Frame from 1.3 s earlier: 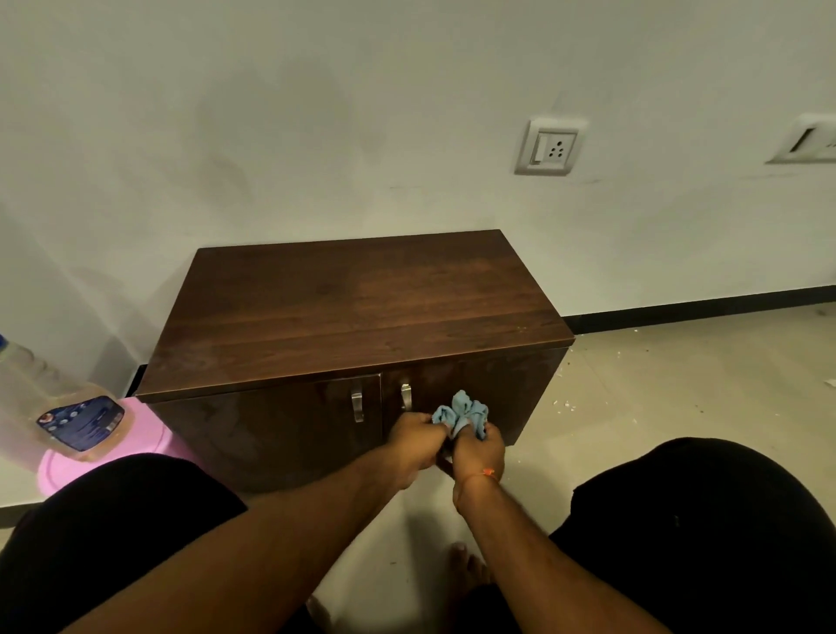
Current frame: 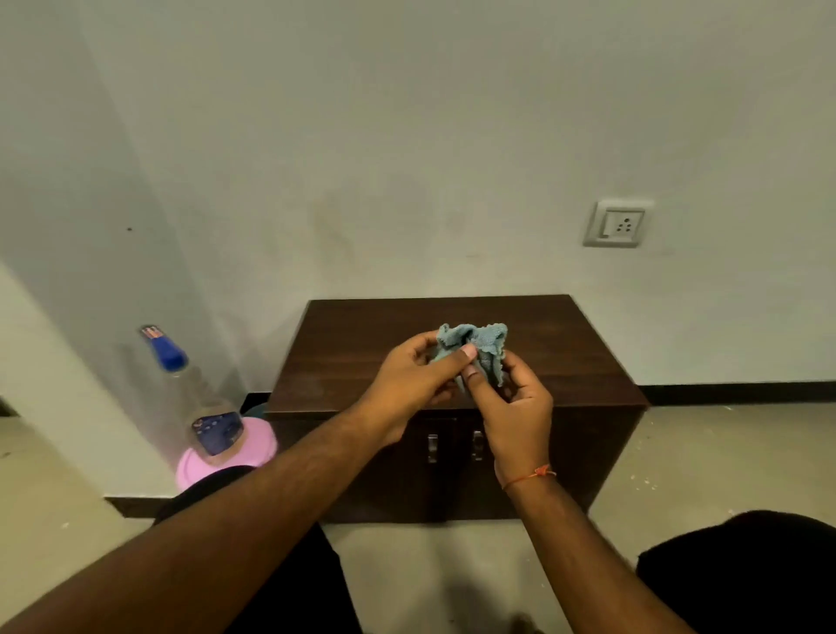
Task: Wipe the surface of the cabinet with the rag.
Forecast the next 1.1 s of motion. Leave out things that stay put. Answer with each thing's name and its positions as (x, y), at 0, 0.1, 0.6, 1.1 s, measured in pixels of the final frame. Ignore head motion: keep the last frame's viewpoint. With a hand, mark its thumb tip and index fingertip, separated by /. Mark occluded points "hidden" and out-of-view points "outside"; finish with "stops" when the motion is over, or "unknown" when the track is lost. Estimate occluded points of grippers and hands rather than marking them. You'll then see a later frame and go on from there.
light blue rag: (473, 350) (404, 353) (156, 439) (203, 467)
left hand: (474, 354)/(466, 339) (386, 364)/(390, 346) (146, 446)/(154, 431) (207, 478)/(204, 458)
right hand: (471, 371)/(483, 345) (390, 379)/(401, 347) (167, 457)/(159, 423) (219, 473)/(199, 456)

